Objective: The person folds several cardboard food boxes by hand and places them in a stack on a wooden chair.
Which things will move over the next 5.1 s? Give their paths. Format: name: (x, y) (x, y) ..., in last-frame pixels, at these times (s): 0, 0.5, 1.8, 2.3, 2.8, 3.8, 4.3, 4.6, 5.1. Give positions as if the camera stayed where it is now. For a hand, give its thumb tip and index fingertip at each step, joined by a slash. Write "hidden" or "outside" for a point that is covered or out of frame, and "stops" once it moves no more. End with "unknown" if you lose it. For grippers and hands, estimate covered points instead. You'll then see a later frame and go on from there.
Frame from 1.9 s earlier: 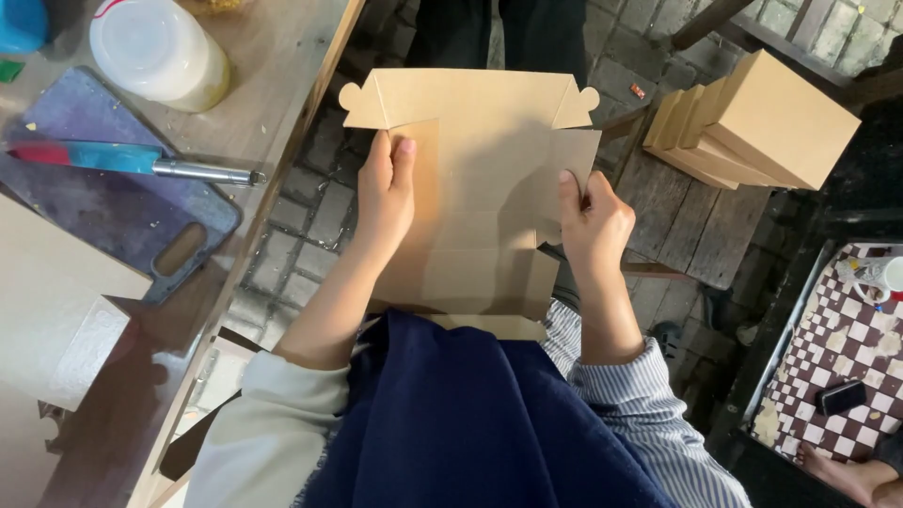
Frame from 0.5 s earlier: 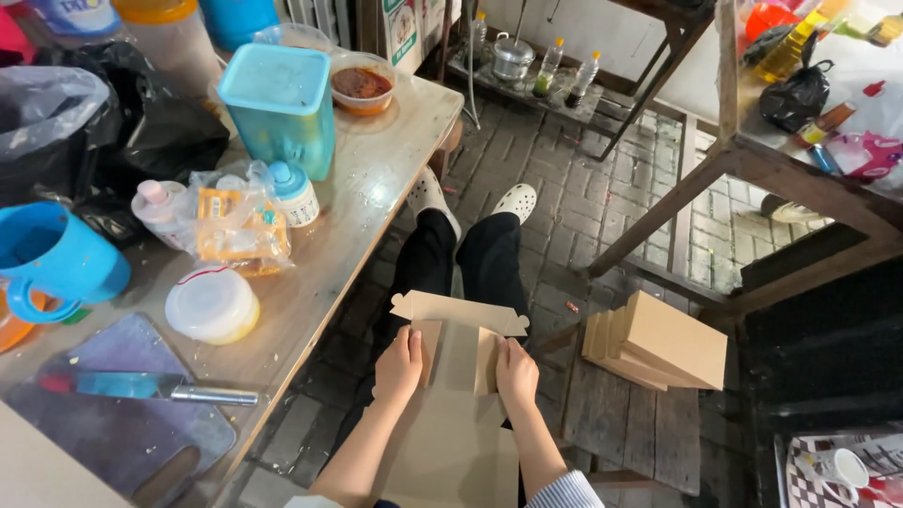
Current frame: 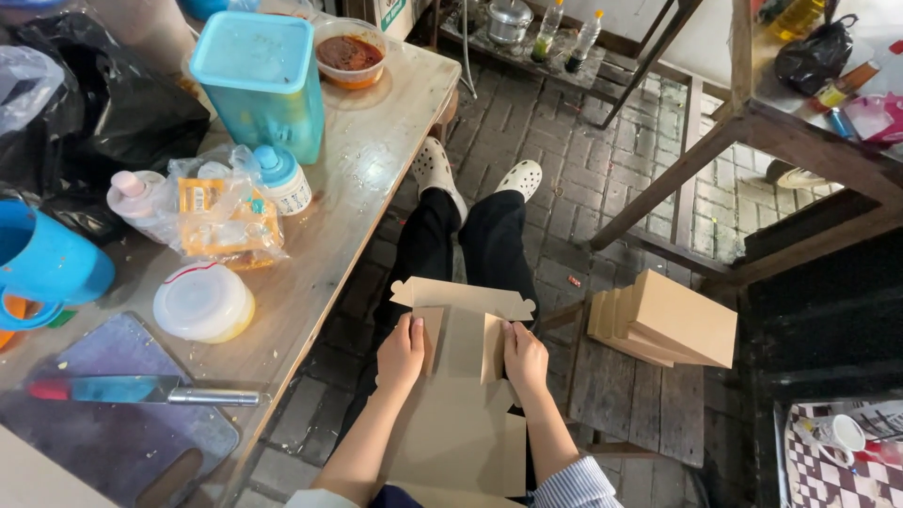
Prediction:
left hand: (423, 321)/(414, 319) (421, 322)/(411, 318) (411, 322)/(406, 318) (410, 321)/(406, 317) (413, 323)/(407, 318) (412, 322)/(406, 317) (407, 322)/(405, 318) (402, 317)/(403, 311) (412, 303)/(404, 304)
right hand: (504, 326)/(510, 345) (504, 327)/(509, 347) (503, 329)/(506, 351) (498, 327)/(504, 348) (504, 327)/(507, 350) (507, 330)/(509, 347) (507, 331)/(507, 345) (510, 352)/(497, 341) (507, 396)/(522, 375)

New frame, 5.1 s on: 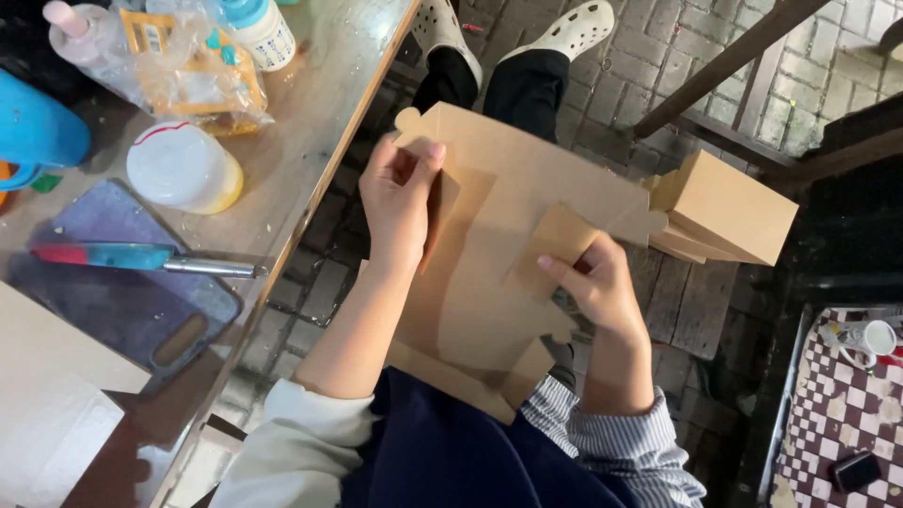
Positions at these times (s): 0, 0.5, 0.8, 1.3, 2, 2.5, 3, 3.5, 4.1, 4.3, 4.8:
brown cardboard food box: (494, 258) (487, 282) (486, 286) (498, 309) (477, 287) (461, 289) (469, 300) (463, 314) (457, 316) (453, 316) (449, 310)
left hand: (437, 150)/(429, 152) (417, 183)/(435, 187) (440, 181)/(429, 197) (414, 254)/(416, 250) (448, 242)/(381, 175) (410, 222)/(407, 211) (432, 218)/(436, 209) (434, 244)/(448, 244) (479, 236)/(460, 243) (468, 230)/(443, 245) (438, 249)/(436, 236)
right hand: (535, 257)/(554, 237) (530, 311)/(561, 347) (535, 309)/(537, 318) (579, 249)/(590, 270) (562, 223)/(588, 201) (541, 230)/(542, 211) (546, 235)/(539, 225) (496, 247)/(503, 233) (480, 256)/(489, 260) (503, 237)/(531, 255) (570, 221)/(568, 214)

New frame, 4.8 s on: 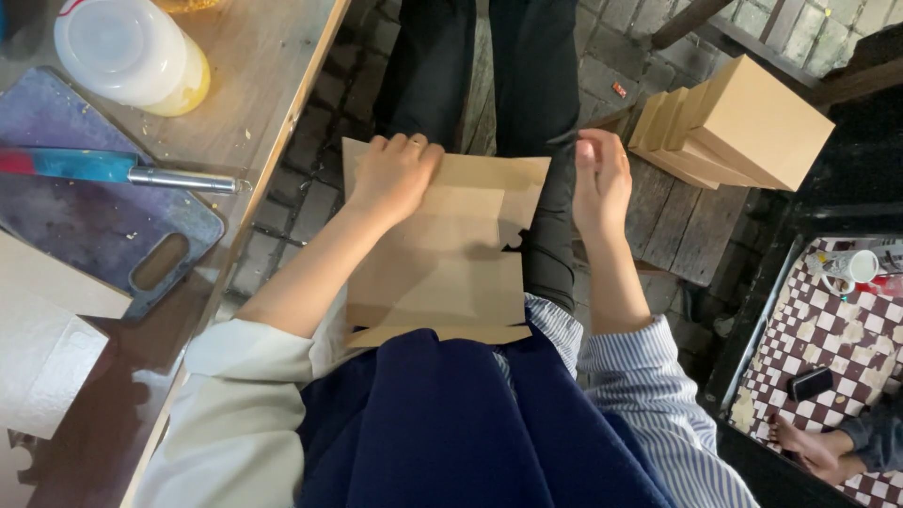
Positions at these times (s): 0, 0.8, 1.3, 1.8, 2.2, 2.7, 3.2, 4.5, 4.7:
brown cardboard food box: (443, 243) (505, 185) (521, 207) (444, 137) (464, 166) (479, 164) (475, 166) (477, 217) (484, 218)
left hand: (430, 174)/(428, 160) (423, 178)/(449, 148) (408, 167)/(442, 171) (539, 162)/(500, 161) (473, 140)/(468, 131) (500, 179)/(500, 174) (494, 180)/(494, 174) (504, 191)/(494, 194) (510, 186)/(510, 195)
right hand: (585, 143)/(582, 135) (558, 180)/(565, 153) (595, 196)/(605, 159) (548, 189)/(538, 166) (503, 227)/(525, 148) (518, 199)/(543, 193) (529, 193)/(540, 184) (527, 185)/(509, 179) (550, 192)/(520, 182)

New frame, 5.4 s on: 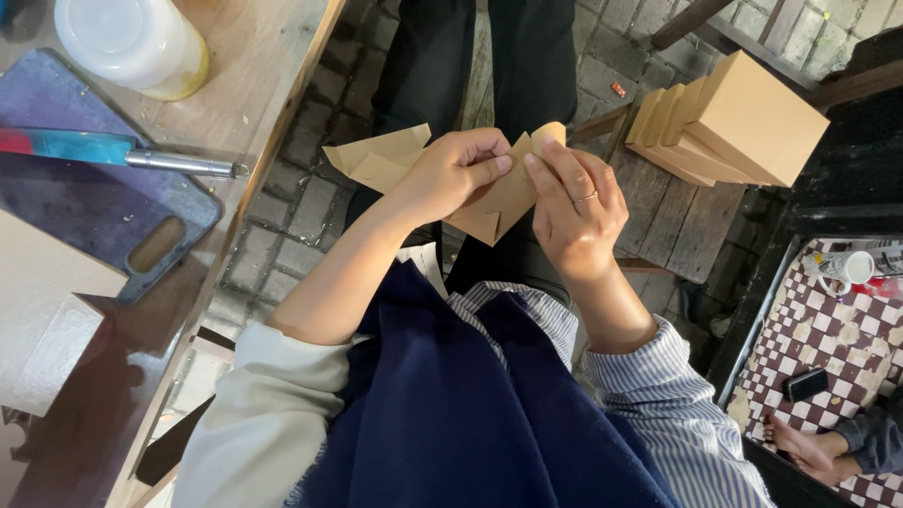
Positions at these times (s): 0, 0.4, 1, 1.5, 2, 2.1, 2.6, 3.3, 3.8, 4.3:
brown cardboard food box: (487, 200) (485, 199) (480, 199) (516, 196) (504, 128) (497, 143) (486, 166) (512, 125) (529, 129) (526, 135)
left hand: (503, 163)/(506, 181) (500, 164)/(504, 175) (505, 163)/(501, 167) (532, 188)/(529, 178) (507, 239)/(516, 255) (512, 260)/(508, 253) (477, 114)/(487, 126) (507, 162)/(526, 140) (541, 196)/(543, 152) (531, 195)/(531, 160)
right hand: (554, 169)/(528, 157) (548, 172)/(523, 157) (547, 193)/(522, 173) (583, 200)/(635, 126) (628, 133)/(682, 76) (614, 155)/(635, 106) (534, 206)/(542, 187) (555, 232)/(566, 197) (568, 197)/(577, 206) (571, 195)/(580, 207)

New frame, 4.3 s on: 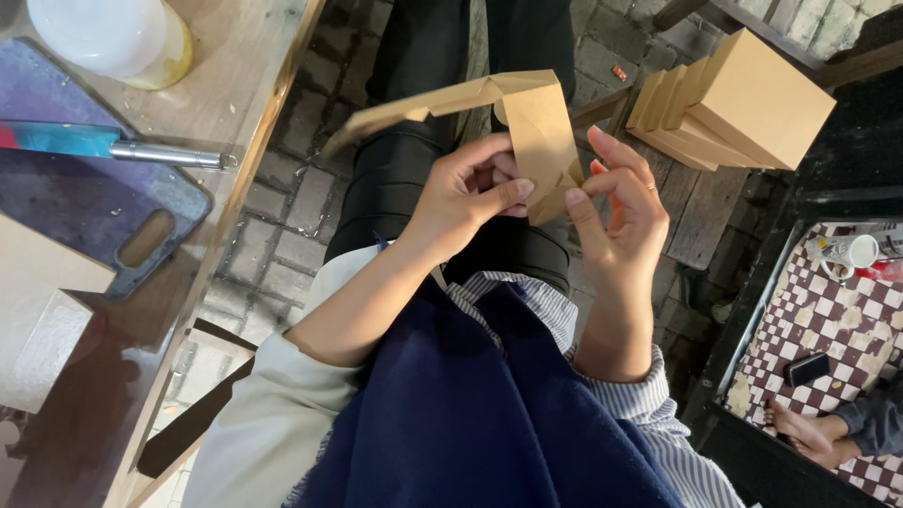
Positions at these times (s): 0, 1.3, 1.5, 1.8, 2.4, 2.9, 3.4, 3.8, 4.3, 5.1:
brown cardboard food box: (525, 124) (484, 200) (490, 184) (495, 190) (495, 190) (485, 195) (479, 131) (479, 145) (460, 146) (451, 149)
left hand: (530, 185)/(530, 150) (506, 220)/(510, 211) (504, 210)/(507, 205) (509, 216)/(516, 215) (506, 212)/(500, 212) (537, 228)/(536, 227) (527, 221)/(511, 211) (515, 169)/(514, 191) (538, 195)/(532, 198) (527, 194)/(525, 203)
right hand: (571, 186)/(581, 197) (533, 197)/(530, 180) (530, 200)/(520, 195) (548, 211)/(527, 214) (543, 221)/(530, 215) (531, 244)/(545, 211) (574, 176)/(580, 170) (536, 189)/(536, 199) (564, 196)/(563, 200) (545, 203)/(547, 201)

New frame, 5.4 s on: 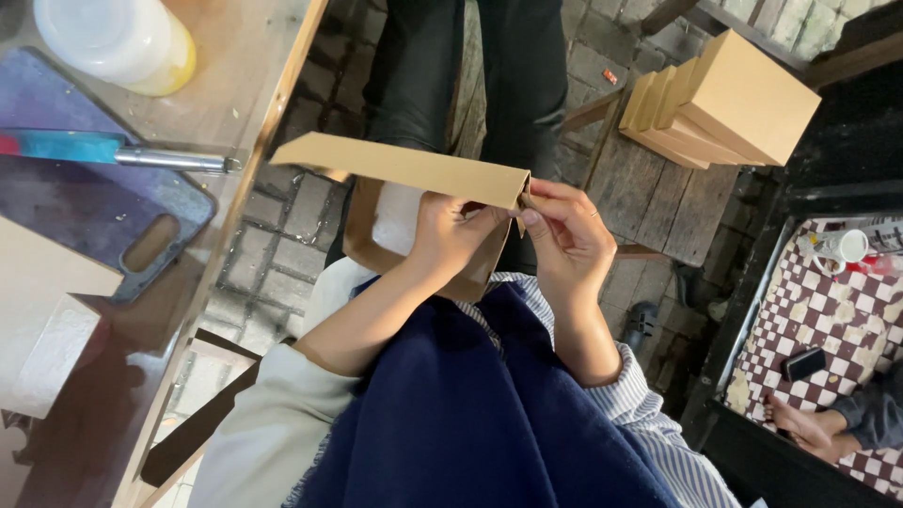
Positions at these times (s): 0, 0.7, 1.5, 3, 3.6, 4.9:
brown cardboard food box: (416, 198) (408, 192) (463, 215) (463, 200) (471, 160) (490, 166)
left hand: (519, 202)/(513, 194) (486, 196)/(494, 180) (470, 213)/(486, 207) (377, 149)/(388, 147) (404, 98)/(422, 92) (477, 173)/(476, 137)
right hand: (522, 207)/(524, 199) (492, 213)/(510, 186) (528, 194)/(562, 147) (532, 159)/(534, 141) (605, 143)/(598, 126) (479, 154)/(483, 164)

